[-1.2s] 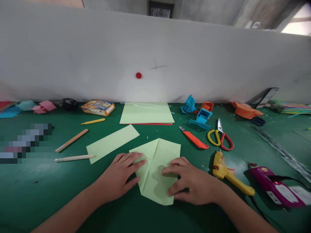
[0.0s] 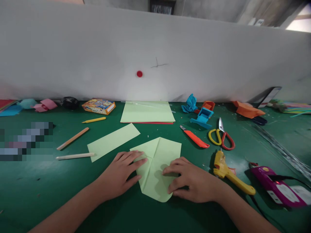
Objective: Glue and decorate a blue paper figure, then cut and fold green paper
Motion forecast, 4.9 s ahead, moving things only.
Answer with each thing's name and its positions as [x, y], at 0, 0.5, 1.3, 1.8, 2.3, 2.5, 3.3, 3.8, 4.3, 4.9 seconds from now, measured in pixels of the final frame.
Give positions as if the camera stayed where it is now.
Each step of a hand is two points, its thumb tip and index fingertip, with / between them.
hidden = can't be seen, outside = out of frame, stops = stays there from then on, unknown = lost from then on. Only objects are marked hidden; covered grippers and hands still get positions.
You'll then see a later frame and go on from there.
folded light green paper: [156, 167] [157, 167] [156, 163] [155, 161] stops
left hand: [138, 174]/[148, 161] [138, 174]/[148, 161] [138, 173]/[148, 161] [140, 173]/[149, 161] [140, 173]/[148, 161] [141, 174]/[149, 162] [148, 184]/[148, 159] [148, 185]/[149, 160] [146, 187]/[149, 159] [145, 188]/[154, 171]
right hand: [173, 195]/[169, 195] [172, 193]/[169, 195] [168, 178]/[167, 181] [162, 163]/[162, 164] [157, 161]/[162, 165] [155, 157]/[160, 161] [151, 155]/[155, 158] stops

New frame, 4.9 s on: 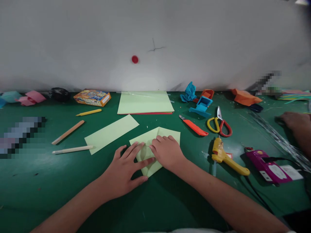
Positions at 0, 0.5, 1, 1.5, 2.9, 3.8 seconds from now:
right hand: [151, 145]/[154, 147] [151, 145]/[154, 146] [151, 145]/[155, 146] [159, 167]/[159, 167] [174, 163]/[168, 161] [178, 160]/[173, 163]

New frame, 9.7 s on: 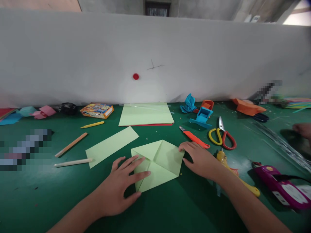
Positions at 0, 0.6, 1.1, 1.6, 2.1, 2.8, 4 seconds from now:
folded light green paper: [157, 164] [157, 158] [155, 163] [154, 172] [154, 169] stops
left hand: [134, 189]/[150, 172] [128, 169]/[138, 165] [132, 169]/[139, 164] [137, 176]/[145, 169] [147, 198]/[155, 192] [147, 196]/[154, 190] [143, 200]/[146, 205]
right hand: [186, 159]/[179, 153] [188, 163]/[173, 156] [180, 175]/[176, 178] [165, 188]/[158, 180] [161, 180]/[157, 178] [163, 184]/[154, 174] [165, 183]/[155, 174]

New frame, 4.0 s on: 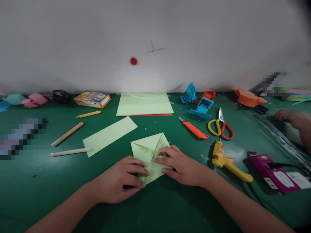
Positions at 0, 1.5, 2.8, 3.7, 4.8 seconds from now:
left hand: [141, 187]/[145, 191] [134, 193]/[149, 190] [133, 191]/[149, 190] [132, 191]/[149, 189] [132, 188]/[148, 189]
right hand: [163, 171]/[153, 162] [163, 171]/[153, 160] [183, 169]/[180, 174] [184, 169]/[182, 174] [185, 170]/[178, 175]

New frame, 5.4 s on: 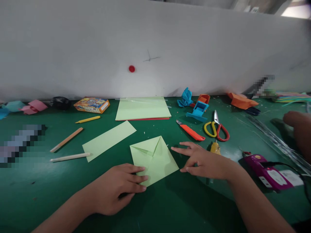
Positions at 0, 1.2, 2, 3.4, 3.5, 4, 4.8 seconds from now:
left hand: [131, 192]/[148, 192] [134, 172]/[145, 159] [135, 171]/[144, 156] [135, 174]/[144, 161] [135, 174]/[143, 161] [136, 175]/[142, 164] [134, 175]/[143, 168]
right hand: [186, 170]/[184, 177] [162, 178]/[151, 162] [163, 181]/[152, 162] [162, 182]/[151, 175] [162, 182]/[151, 175] [160, 182]/[153, 176] [160, 176]/[152, 174]

